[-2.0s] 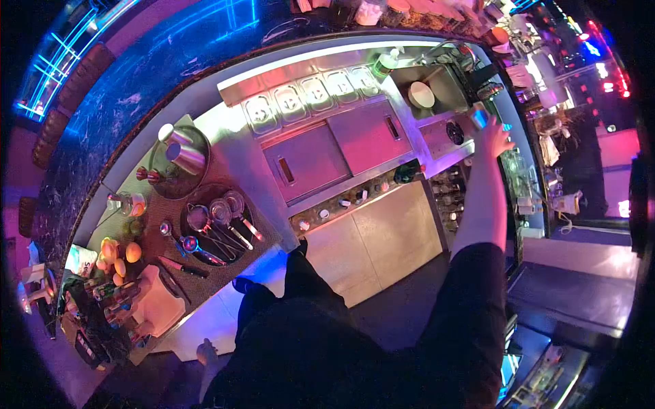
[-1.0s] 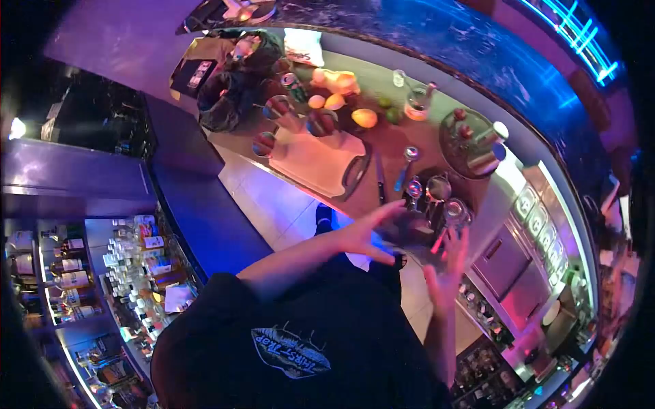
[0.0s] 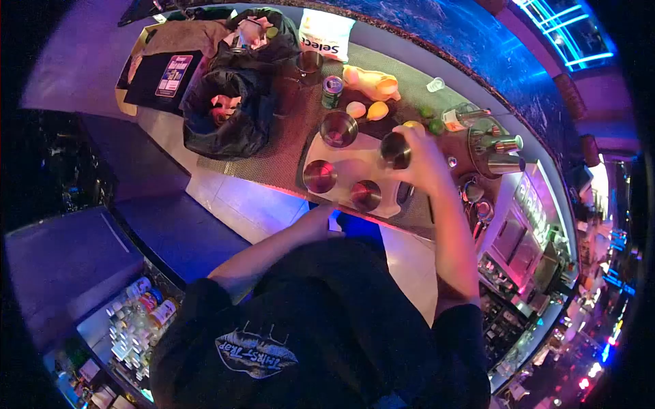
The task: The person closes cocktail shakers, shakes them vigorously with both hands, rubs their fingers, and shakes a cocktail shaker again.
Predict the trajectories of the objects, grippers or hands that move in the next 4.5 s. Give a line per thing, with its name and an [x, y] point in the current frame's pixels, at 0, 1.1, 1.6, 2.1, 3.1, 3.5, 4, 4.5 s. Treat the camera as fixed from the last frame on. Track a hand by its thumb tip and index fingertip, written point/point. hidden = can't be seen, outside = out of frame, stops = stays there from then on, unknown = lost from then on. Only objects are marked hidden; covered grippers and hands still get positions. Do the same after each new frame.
large steel shaker tin: [338, 130] [298, 146] [323, 155] [305, 173] [333, 175] [336, 172] [335, 169] [339, 175]
large steel shaker tin: [396, 150] [378, 194] [372, 196] [395, 183] [379, 185] [391, 188] [390, 193] [428, 164]
small steel shaker tin: [319, 177] [319, 177] [318, 184] [323, 187] [333, 193] stops
small steel shaker tin: [365, 194] [365, 194] [361, 205] [365, 204] [371, 202] [379, 200] [383, 201] [395, 189]
left hand: [345, 229]/[338, 192] [298, 195]/[303, 159] [331, 196]/[318, 152] [333, 206]/[326, 188] [339, 202]/[339, 166] [341, 199]/[343, 166] [344, 202]/[348, 171] [344, 208]/[349, 172]
right hand: [393, 169]/[403, 125] [350, 214]/[360, 204] [351, 212]/[370, 190] [356, 207]/[376, 189] [361, 209]/[376, 181] [366, 208]/[377, 189] [364, 211]/[381, 187] [385, 191]/[405, 167]

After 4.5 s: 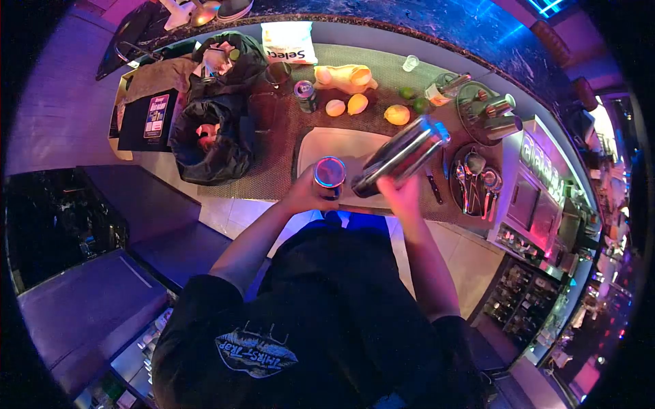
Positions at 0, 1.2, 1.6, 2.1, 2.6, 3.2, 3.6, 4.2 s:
large steel shaker tin: [329, 176] [317, 166] [317, 148] [324, 146] [297, 166] [295, 172] [302, 166] [330, 175]
large steel shaker tin: [414, 145] [392, 157] [388, 150] [395, 148] [447, 192] [408, 191] [442, 157] [428, 235]
small steel shaker tin: [330, 194] [321, 185] [323, 177] [324, 183] [290, 67] [287, 117] [269, 100] [354, 180]
small steel shaker tin: [372, 178] [377, 175] [376, 174] [375, 188] [520, 166] [440, 155] [505, 150] [516, 314]
left hand: [338, 208]/[336, 171] [330, 198]/[329, 165] [333, 180]/[322, 151] [333, 172]/[325, 147] [233, 120]/[316, 84] [280, 153]/[290, 138] [258, 131]/[298, 120] [344, 203]/[344, 152]
right hand: [374, 182]/[389, 153] [369, 181]/[387, 156] [369, 174]/[390, 147] [391, 162]/[392, 152] [502, 194]/[473, 138] [412, 180]/[436, 161] [485, 159]/[476, 133] [428, 321]/[512, 239]

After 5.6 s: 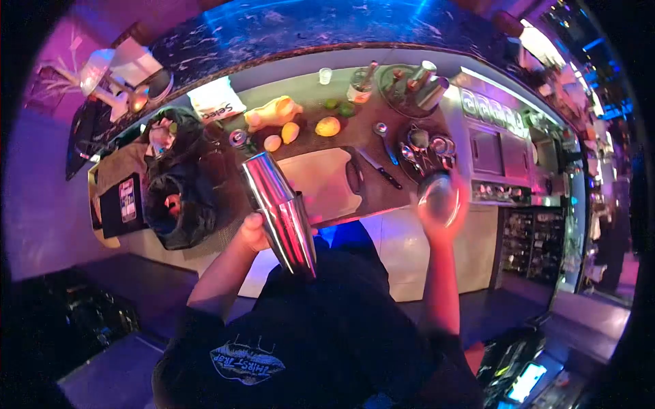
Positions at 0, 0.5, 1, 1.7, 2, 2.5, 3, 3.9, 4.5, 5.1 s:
large steel shaker tin: [291, 237] [374, 242] [467, 278] [510, 290] [499, 285] [521, 292] [504, 324] [519, 283] [476, 310] [483, 345]
large steel shaker tin: [439, 202] [445, 253] [464, 304] [476, 328] [486, 344] [451, 335] [464, 343] [462, 356] [485, 377] [466, 351]
small steel shaker tin: [265, 179] [367, 180] [489, 230] [539, 239] [540, 245] [543, 255] [470, 328] [533, 266] [502, 304] [453, 349]
small steel shaker tin: hidden [493, 235] [496, 296] [492, 330] [453, 363] [477, 352] [497, 342] [414, 365] [469, 386] [494, 357]
left hand: [251, 218]/[292, 180] [363, 223]/[385, 194] [480, 267]/[480, 247] [523, 275]/[529, 266] [497, 285]/[510, 286] [521, 290]/[528, 279] [484, 323]/[495, 335] [508, 296]/[518, 289] [482, 310]/[492, 313] [472, 345]/[478, 350]
right hand: [423, 193]/[451, 178] [486, 243]/[472, 228] [492, 305]/[482, 280] [476, 329]/[486, 320] [483, 360]/[490, 349] [458, 333]/[464, 330] [484, 339]/[486, 338] [483, 365]/[488, 353] [493, 366]/[497, 364] [483, 349]/[484, 348]

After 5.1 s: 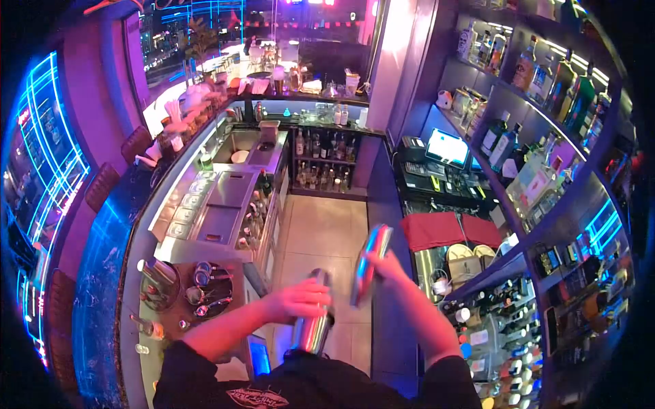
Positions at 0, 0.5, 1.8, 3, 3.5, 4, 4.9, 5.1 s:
large steel shaker tin: [316, 300] [299, 248] [272, 349] [241, 343] [276, 368] [281, 382] [242, 377] [267, 364]
large steel shaker tin: [364, 279] [367, 294] [336, 303] [359, 345] [331, 353] [349, 316] [336, 355] [349, 326]
small steel shaker tin: [309, 336] [272, 237] [296, 374] hidden [283, 359] [272, 369] [248, 389] [246, 391]
small steel shaker tin: [378, 242] [371, 335] [352, 263] hidden hidden [394, 292] hidden hidden
left hand: [314, 312]/[319, 307] [307, 263]/[305, 250] [299, 359]/[294, 353] [270, 369]/[267, 364] [280, 359]/[277, 350] [283, 378]/[282, 374] [238, 369]/[224, 358] [280, 381]/[278, 375]
right hand: [363, 262]/[368, 255] [370, 298]/[374, 285] [340, 282]/[339, 286] [332, 340]/[336, 333] [328, 336]/[327, 331] [357, 308]/[348, 302] [332, 342]/[333, 336] [351, 320]/[352, 313]

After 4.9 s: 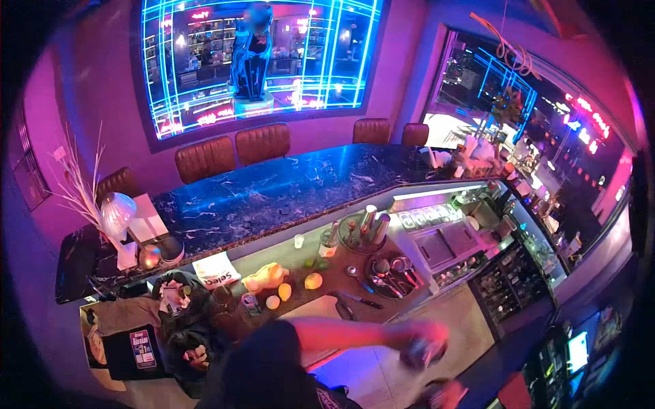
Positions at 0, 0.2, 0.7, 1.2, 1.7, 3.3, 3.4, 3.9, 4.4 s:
large steel shaker tin: [426, 346] [417, 356] [426, 348] [410, 371] [444, 376] [512, 306] [510, 331] [485, 347] [476, 319]
large steel shaker tin: [434, 395] [470, 384] [448, 398] [468, 408] [451, 404] [489, 378] [487, 381] [525, 368] [564, 370]
small steel shaker tin: [414, 356] [415, 355] [415, 354] [414, 368] [413, 380] [499, 289] [486, 340] [478, 313] [471, 292]
small steel shaker tin: hidden hidden hidden outside [483, 387] [463, 400] [508, 366] [507, 391] [528, 405]
left hand: [430, 339]/[437, 325] [406, 372]/[410, 368] [426, 352]/[432, 345] [415, 365]/[420, 365] [445, 370]/[452, 368] [496, 312]/[502, 313] [495, 339]/[504, 337] [486, 342]/[495, 334] [473, 320]/[476, 300]
right hand: [448, 385]/[449, 383] [479, 381]/[479, 379] [460, 382]/[459, 382] [476, 397]/[477, 396] [464, 394]/[472, 392] [479, 386]/[487, 380] [495, 371]/[500, 370] [521, 367]/[525, 364] [539, 391]/[556, 384]

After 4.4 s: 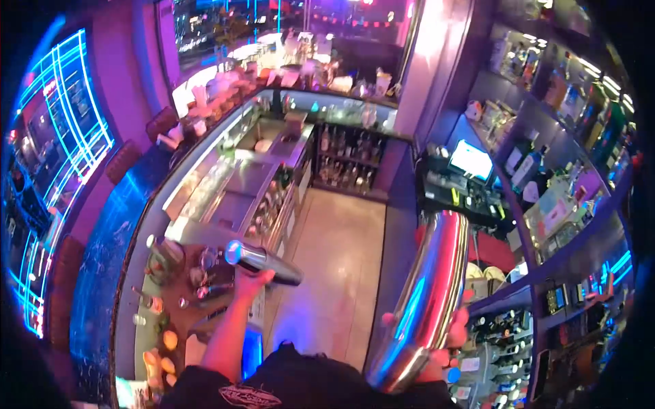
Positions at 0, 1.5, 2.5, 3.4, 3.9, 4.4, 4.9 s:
large steel shaker tin: [277, 269] [286, 301] [295, 322] [303, 340] [277, 302] [289, 306] [306, 312]
large steel shaker tin: [435, 271] [364, 326] [401, 334] [350, 348] [355, 334] [362, 323] [340, 319]
small steel shaker tin: [243, 255] [310, 308] [265, 296] [298, 314] [303, 303] [313, 307] [265, 339]
small steel shaker tin: [401, 360] [433, 325] [419, 281] [373, 302] [410, 302] [422, 323] [326, 323]
left hand: [272, 276]/[259, 252] [300, 313]/[291, 286] [283, 327]/[274, 288] [303, 346]/[299, 309] [294, 316]/[281, 283] [304, 321]/[294, 288] [298, 363]/[276, 296]
right hand: [407, 330]/[438, 294] [407, 367]/[426, 295] [418, 292]/[411, 282] [394, 318]/[351, 295] [412, 334]/[388, 279] [402, 352]/[417, 293] [331, 334]/[335, 302]

